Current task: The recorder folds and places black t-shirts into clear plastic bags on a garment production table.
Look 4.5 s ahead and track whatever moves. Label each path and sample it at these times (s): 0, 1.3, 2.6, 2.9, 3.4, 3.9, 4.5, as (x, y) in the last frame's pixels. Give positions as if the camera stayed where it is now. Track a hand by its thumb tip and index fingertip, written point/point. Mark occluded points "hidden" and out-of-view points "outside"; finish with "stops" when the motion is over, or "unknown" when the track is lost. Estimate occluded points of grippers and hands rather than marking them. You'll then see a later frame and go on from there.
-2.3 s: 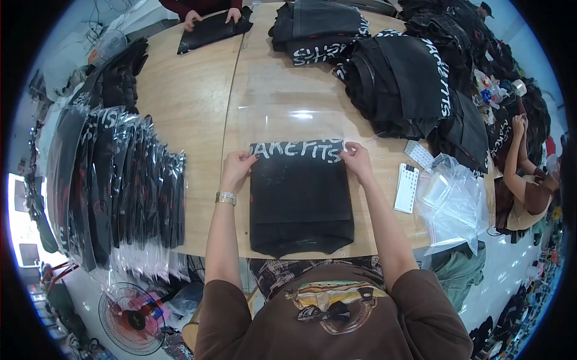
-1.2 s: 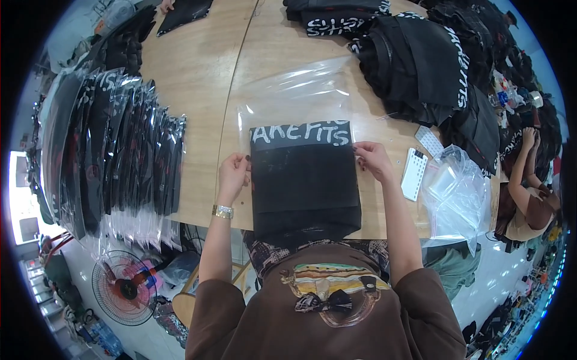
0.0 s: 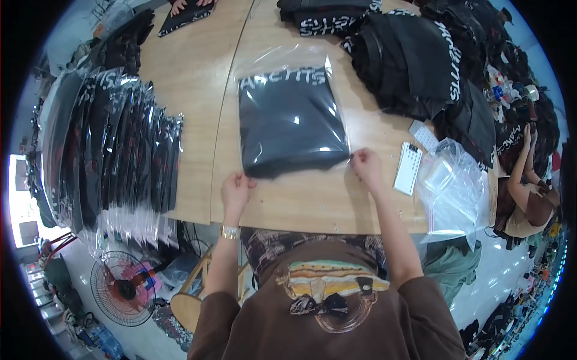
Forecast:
black printed t-shirt: (290, 120) (293, 111) (293, 111) (293, 111) (298, 114) (310, 101) (303, 133)
clear plastic bag: (290, 112) (297, 117) (295, 120) (296, 118) (298, 117) (310, 90) (305, 140)
left hand: (244, 173)/(249, 178) (257, 188)/(261, 196) (238, 183)/(235, 178) (249, 181)/(251, 178) (231, 172)/(229, 169) (152, 20)/(160, 13) (247, 206)/(247, 205)
right hand: (354, 145)/(355, 148) (265, 196)/(265, 191) (483, 198)/(497, 191) (371, 162)/(369, 155) (382, 162)/(380, 160) (442, 8)/(442, 8) (373, 196)/(373, 194)

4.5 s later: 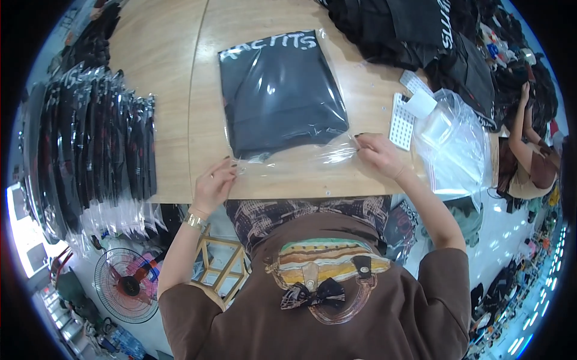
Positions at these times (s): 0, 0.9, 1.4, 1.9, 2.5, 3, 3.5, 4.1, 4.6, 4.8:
black printed t-shirt: (281, 94) (283, 101) (281, 101) (280, 99) (280, 99) (279, 101) (282, 112) (281, 113) (275, 110) (274, 110)
clear plastic bag: (283, 101) (284, 105) (282, 104) (282, 105) (281, 107) (280, 107) (284, 120) (283, 115) (277, 112) (276, 111)
left hand: (230, 179)/(229, 178) (234, 169)/(232, 169) (234, 167)/(224, 159) (230, 164)/(224, 161) (219, 168)/(215, 167) (220, 170)/(217, 166) (246, 205)/(249, 202) (235, 174)/(234, 176) stops
right hand: (365, 155)/(364, 152) (358, 136)/(359, 137) (361, 136)/(361, 127) (365, 146)/(363, 132) (353, 177)/(346, 172) (358, 159)/(355, 154) (377, 169)/(370, 164) (361, 141)/(362, 144) (347, 135)/(351, 117) (313, 143)/(308, 119)

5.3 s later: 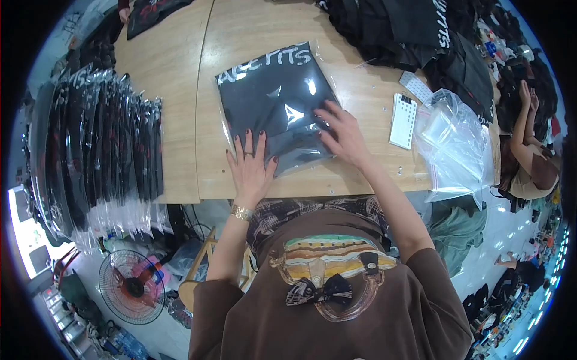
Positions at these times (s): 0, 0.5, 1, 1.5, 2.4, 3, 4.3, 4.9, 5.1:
black printed t-shirt: (278, 108) (330, 67) (332, 106) (379, 141) (424, 238) (424, 238) (424, 238) (424, 238) hidden
clear plastic bag: (279, 109) (330, 67) (333, 108) (384, 143) (424, 239) (424, 239) (424, 239) (424, 239) hidden
clear plastic bag: hidden hidden hidden hidden hidden (450, 157) (480, 172) (414, 116) (396, 96)
left hand: (272, 159)/(261, 133) (224, 155)/(210, 146) (224, 154)/(214, 145) (230, 148)/(220, 136) (241, 138)/(231, 128) (432, 196)/(438, 192) (457, 158)/(453, 156) (349, 43)/(339, 41) (354, 40)/(348, 43)
right hand: (322, 133)/(321, 107) (342, 25)/(343, 18) (343, 148)/(356, 144) (439, 136)/(430, 143) (420, 266)/(414, 272) (453, 192)/(450, 194) (525, 196)/(524, 199) (399, 52)/(394, 59) (384, 46)/(376, 50)

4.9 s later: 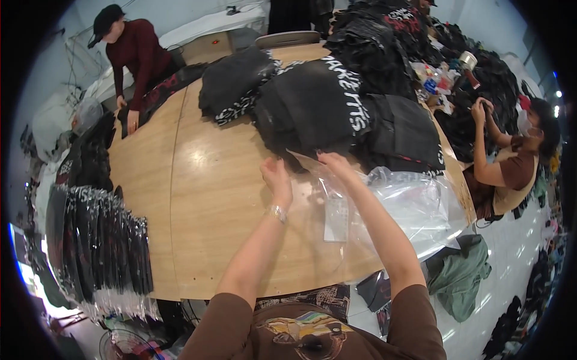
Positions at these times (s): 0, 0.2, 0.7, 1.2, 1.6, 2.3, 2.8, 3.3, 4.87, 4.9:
black printed t-shirt: (323, 103) (324, 109) (315, 110) (317, 133) (246, 213) (227, 220) (224, 204) (223, 200) (233, 229) (233, 229)
clear plastic bag: (347, 209) (331, 194) (354, 197) (377, 222) (332, 253) (310, 253) (321, 226) (315, 205) (357, 245) (359, 244)
left hand: (281, 158)/(274, 157) (287, 152)/(285, 154) (265, 136)/(253, 140) (283, 126)/(269, 123) (220, 224)/(213, 227) (225, 233)/(220, 230) (228, 219)/(221, 215) (220, 219)/(224, 213) (236, 273)/(230, 252) (238, 277)/(230, 255)
right hand: (318, 155)/(320, 160) (310, 151)/(307, 155) (327, 152)/(327, 155) (342, 179)/(342, 185) (294, 218)/(298, 220) (262, 233)/(257, 221) (252, 215)/(253, 200) (246, 201)/(252, 192) (292, 257)/(281, 233) (296, 259)/(284, 235)

